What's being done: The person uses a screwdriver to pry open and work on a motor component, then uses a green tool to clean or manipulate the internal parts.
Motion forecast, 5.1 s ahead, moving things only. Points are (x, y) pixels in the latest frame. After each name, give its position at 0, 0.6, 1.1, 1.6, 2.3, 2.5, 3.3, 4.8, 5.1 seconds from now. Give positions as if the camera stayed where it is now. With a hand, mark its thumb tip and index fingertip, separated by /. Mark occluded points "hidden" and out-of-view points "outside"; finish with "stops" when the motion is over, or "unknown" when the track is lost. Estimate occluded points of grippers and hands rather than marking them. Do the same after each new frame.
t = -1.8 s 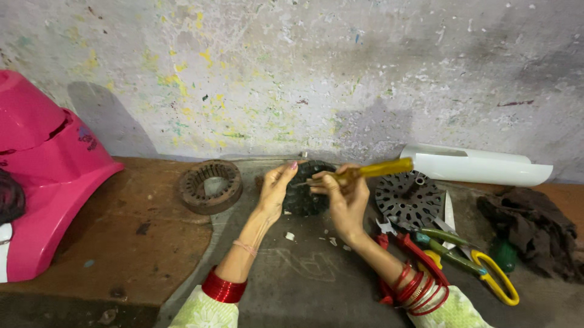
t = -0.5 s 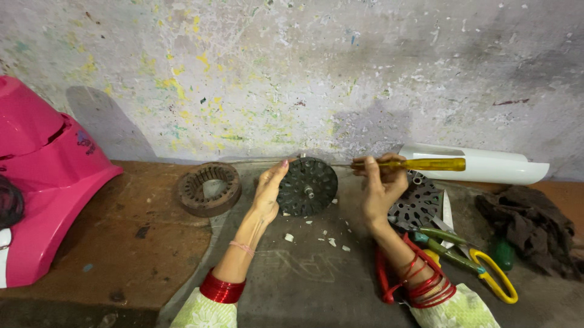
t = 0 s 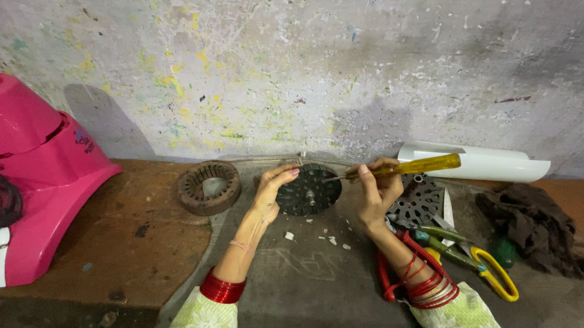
yellow-handled screwdriver: (394, 169) (392, 170) (393, 163) (380, 169) (362, 157) (348, 170) (345, 221) (333, 217) (333, 217)
green-backed sandpaper piece: hidden hidden hidden hidden hidden hidden hidden (442, 187) (467, 155)
left hand: (295, 174)/(299, 169) (287, 171)/(290, 169) (285, 171)/(287, 167) (299, 176)/(297, 158) (297, 168)/(299, 174) (295, 167)/(299, 172) (293, 165)/(293, 177) (285, 163)/(280, 182) (283, 162)/(291, 171)
right hand: (364, 166)/(373, 162) (365, 166)/(373, 163) (370, 168)/(374, 164) (369, 170)/(360, 167) (354, 157)/(355, 180) (339, 171)/(348, 190) (328, 208)/(353, 218) (437, 182)/(442, 183) (482, 153)/(484, 154)

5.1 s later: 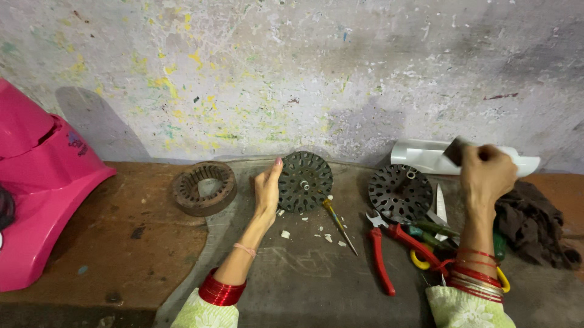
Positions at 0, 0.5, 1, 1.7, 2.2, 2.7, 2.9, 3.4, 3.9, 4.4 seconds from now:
green-backed sandpaper piece: (459, 151) (325, 158) (311, 172) (311, 176) (311, 177) (312, 175) (308, 175) (314, 168) (312, 175) (311, 180)
left hand: (278, 162)/(286, 171) (282, 162)/(283, 155) (304, 173)/(286, 153) (289, 166)/(292, 162) (291, 168)/(294, 166) (291, 168)/(294, 165) (290, 167)/(294, 164) stops
right hand: (473, 149)/(475, 150) (336, 169)/(339, 168) (319, 195)/(316, 185) (324, 174)/(319, 142) (322, 172)/(319, 142) (331, 171)/(317, 140) (323, 171)/(314, 139) (326, 165)/(318, 133) (322, 170)/(323, 134) (326, 176)/(328, 175)

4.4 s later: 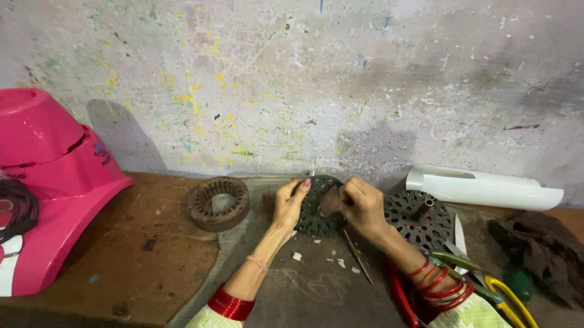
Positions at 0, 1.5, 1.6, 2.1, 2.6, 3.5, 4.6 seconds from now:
green-backed sandpaper piece: (330, 200) (324, 186) (326, 184) (335, 186) (342, 197) (341, 189) (347, 189)
right hand: (345, 198)/(348, 196) (343, 191)/(326, 186) (349, 189)/(325, 185) (335, 199)/(323, 189) (343, 194)/(348, 188) (341, 193)/(354, 197) (349, 191)/(358, 186)

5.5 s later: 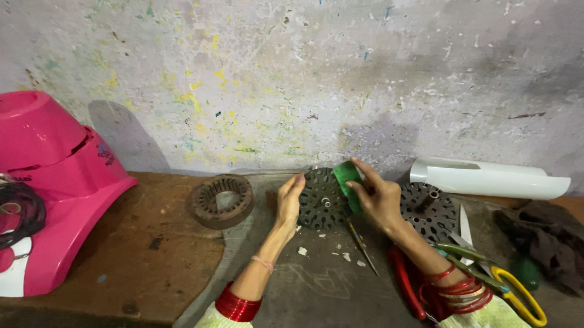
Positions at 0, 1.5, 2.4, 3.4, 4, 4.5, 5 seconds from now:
green-backed sandpaper piece: (349, 181) (332, 194) (329, 192) (339, 187) (343, 184) (341, 186) (336, 192)
left hand: (301, 177)/(303, 171) (324, 191)/(321, 184) (323, 193)/(324, 188) (312, 182)/(306, 170) stops
right hand: (348, 183)/(352, 160) (338, 196)/(337, 182) (337, 201)/(333, 192) (347, 189)/(323, 183) (354, 187)/(329, 182) (348, 192)/(330, 185) (351, 197)/(330, 188)

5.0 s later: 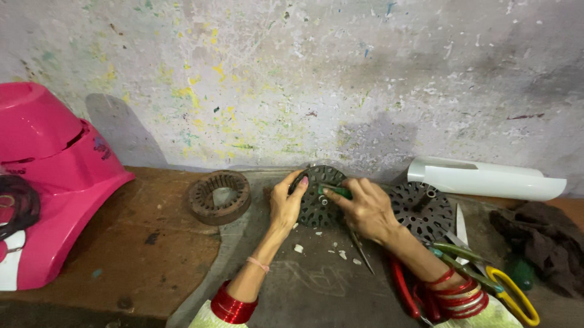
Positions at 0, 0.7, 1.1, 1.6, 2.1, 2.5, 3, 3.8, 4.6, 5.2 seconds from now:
black slotted stator disc with shaft: (322, 197) (322, 198) (322, 195) (321, 196) (321, 196) (321, 197) (322, 198) (320, 198) (337, 241) (320, 215)
green-backed sandpaper piece: (336, 190) (336, 191) (340, 183) (334, 191) (331, 191) (337, 191) (333, 192) (333, 187) (360, 167) (341, 174)
left hand: (307, 179)/(304, 172) (305, 179)/(303, 172) (298, 175)/(303, 174) (299, 177)/(298, 175) (309, 182)/(311, 182) (305, 179)/(309, 180) (304, 177)/(300, 175) (287, 173)/(309, 182) (336, 226)/(335, 223) (323, 207)/(316, 179)
right hand: (351, 196)/(329, 187) (349, 201)/(330, 189) (350, 188)/(331, 181) (350, 194)/(331, 187) (352, 205)/(332, 192) (349, 196)/(331, 189) (348, 200)/(332, 192) (349, 198)/(335, 191) (366, 180)/(363, 171) (351, 190)/(346, 179)

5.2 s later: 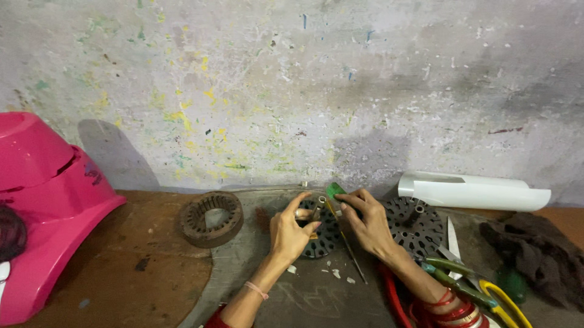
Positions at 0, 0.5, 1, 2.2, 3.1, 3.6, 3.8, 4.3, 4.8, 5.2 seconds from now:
green-backed sandpaper piece: (335, 191) (330, 199) (321, 212) (341, 248) (353, 241) (336, 229) (344, 223) (341, 221) (332, 224) (340, 223)
left hand: (318, 224)/(311, 196) (309, 218)/(312, 196) (308, 209)/(303, 197) stops
right hand: (345, 206)/(340, 195) (343, 210)/(338, 203) (333, 225)/(333, 217) (325, 233)/(323, 214) (337, 224)/(337, 220) (335, 226)/(338, 208) (344, 211)/(342, 208) (338, 232)/(344, 214) (339, 235)/(338, 228) (338, 234)/(337, 214)

